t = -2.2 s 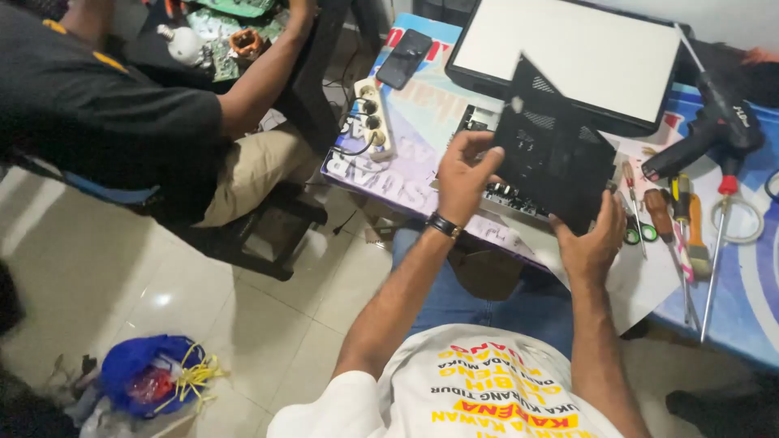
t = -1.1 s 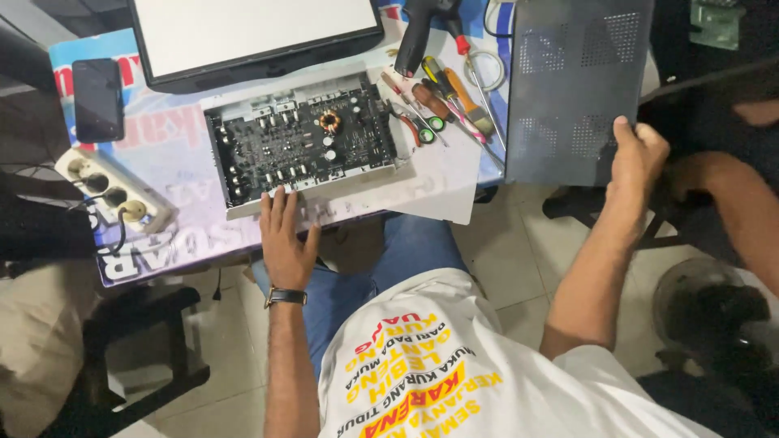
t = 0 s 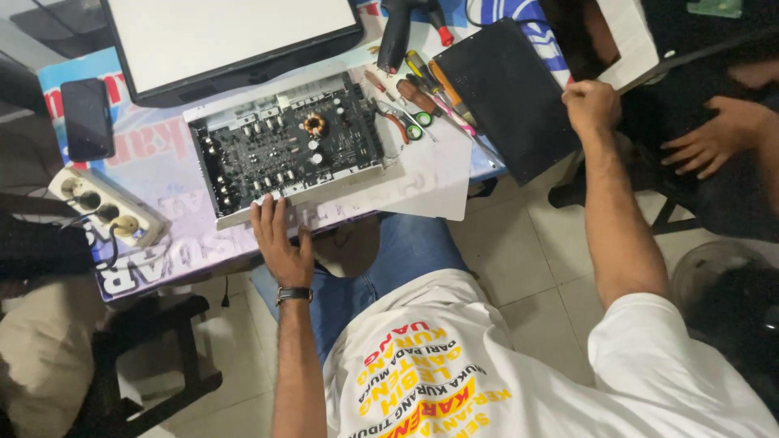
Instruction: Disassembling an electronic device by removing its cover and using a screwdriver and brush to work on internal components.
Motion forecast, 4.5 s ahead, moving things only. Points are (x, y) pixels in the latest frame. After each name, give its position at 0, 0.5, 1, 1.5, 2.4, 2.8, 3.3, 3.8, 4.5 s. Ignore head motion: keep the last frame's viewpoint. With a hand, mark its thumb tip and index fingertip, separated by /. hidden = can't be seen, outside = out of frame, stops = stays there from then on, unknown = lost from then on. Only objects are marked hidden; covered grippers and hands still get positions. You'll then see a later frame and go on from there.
thin screwdriver with clear and red handle: (397, 101) (397, 101) (398, 103) (397, 148) (450, 176) (485, 156) (465, 175) (420, 176) (339, 157)
left hand: (303, 228)/(283, 199) (302, 226)/(283, 198) (301, 227)/(282, 200) (301, 226)/(283, 199) (261, 226)/(248, 208) (213, 203)/(198, 202) (235, 211)/(213, 195) stops
right hand: (562, 94)/(565, 86) (432, 130)/(431, 119) (420, 134)/(418, 119) (404, 164)/(389, 149) (448, 178)/(445, 173) (506, 152)/(493, 149) (493, 170)/(471, 168) (442, 173)/(430, 165) (331, 154)/(329, 144)

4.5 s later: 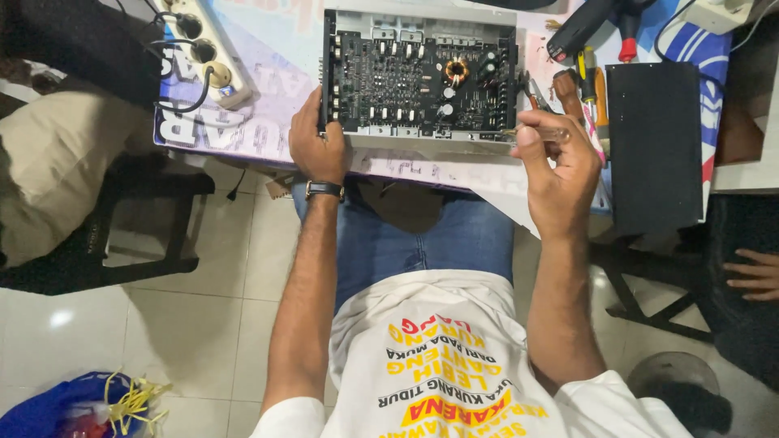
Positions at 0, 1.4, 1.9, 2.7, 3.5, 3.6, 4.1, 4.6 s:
thin screwdriver with clear and red handle: (521, 133) (485, 108) (486, 116) (463, 121) (480, 126) (479, 125) (487, 119) (493, 129)
right hand: (525, 128)/(521, 114) (520, 75)/(462, 104) (508, 81)/(490, 134) (473, 89)/(487, 137) (493, 91)/(494, 142) (496, 91)/(495, 141) (515, 88)/(475, 113) (514, 96)/(494, 127)

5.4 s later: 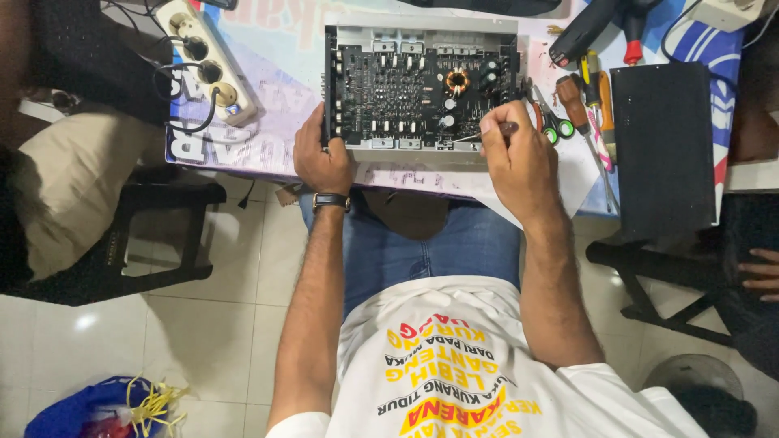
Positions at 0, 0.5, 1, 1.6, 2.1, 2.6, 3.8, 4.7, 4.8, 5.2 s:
thin screwdriver with clear and red handle: (486, 134) (494, 138) (552, 115) (536, 124) (533, 142) (515, 148) (574, 181) (572, 171) stops
left hand: (334, 144)/(324, 105) (334, 143)/(324, 107) (333, 144)/(325, 108) (334, 144)/(325, 105) (332, 143)/(323, 105) (328, 142)/(321, 103) (304, 84)/(314, 80) (310, 69)/(315, 97) (311, 69)/(312, 99) (309, 73)/(304, 101)
right hand: (488, 120)/(485, 126) (504, 126)/(498, 131) (543, 118)/(537, 107) (522, 154)/(533, 129) (518, 161)/(530, 135) (510, 180)/(515, 156) (609, 180)/(587, 180) (601, 162)/(576, 172) stops

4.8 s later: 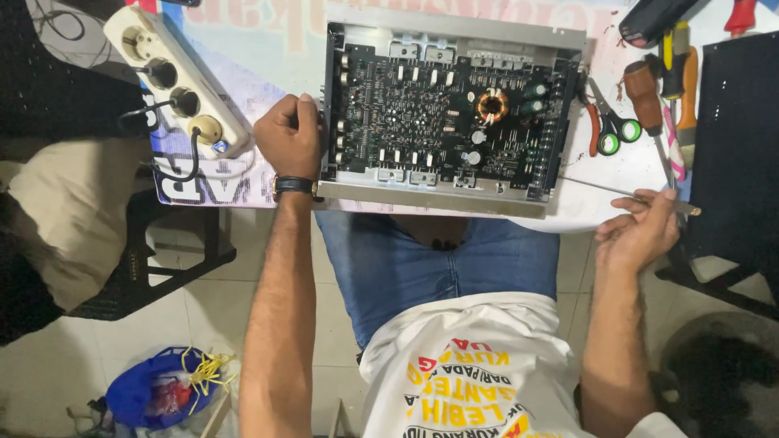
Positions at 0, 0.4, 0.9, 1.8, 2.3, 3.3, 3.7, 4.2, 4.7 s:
thin screwdriver with clear and red handle: (633, 195) (626, 197) (628, 195) (627, 199) (626, 200) (638, 202) (674, 199) (565, 193) (547, 188)
right hand: (672, 192)/(636, 194) (666, 192)/(631, 196) (660, 189)/(629, 195) (662, 194)/(630, 196) (661, 195)/(630, 198) (691, 204)/(649, 204) (704, 195)/(694, 192) (541, 182)/(539, 185) (525, 177)/(526, 183)

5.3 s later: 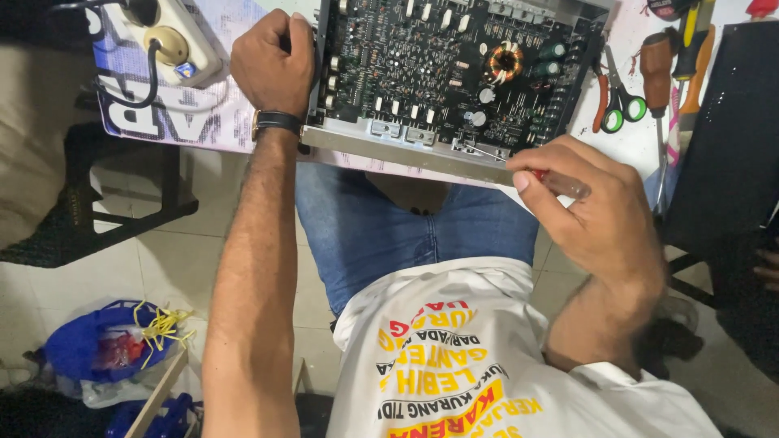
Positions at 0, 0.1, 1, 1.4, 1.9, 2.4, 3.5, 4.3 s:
thin screwdriver with clear and red handle: (531, 170) (529, 165) (514, 183) (524, 166) (524, 163) (532, 163) (540, 152) (540, 147)
right hand: (520, 174)/(509, 169) (508, 179)/(526, 143) (513, 195)/(503, 181) (525, 163)/(537, 159) (548, 168)/(540, 154) (552, 165)/(541, 146) (557, 154)/(552, 116) (554, 143)/(563, 117)

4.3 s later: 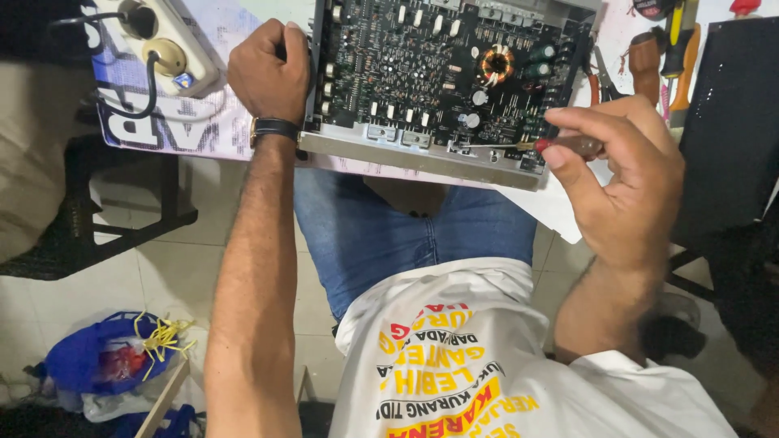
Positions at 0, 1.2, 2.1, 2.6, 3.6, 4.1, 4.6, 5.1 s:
thin screwdriver with clear and red handle: (533, 146) (551, 181) (566, 186) (573, 173) (573, 182) (566, 195) (567, 211) (579, 225)
left hand: (286, 23)/(283, 61) (255, 28)/(256, 34) (456, 133)/(455, 144) (449, 148)/(455, 143) (461, 136)/(456, 139) (470, 145)/(464, 144) (487, 161)/(478, 142) (495, 169)/(477, 150)
right hand: (546, 142)/(554, 116) (579, 192)/(567, 169) (586, 183)/(594, 169) (602, 173)/(599, 158) (599, 168)/(589, 140) (585, 195)/(572, 166) (583, 210)/(580, 197) (594, 218)/(593, 214)

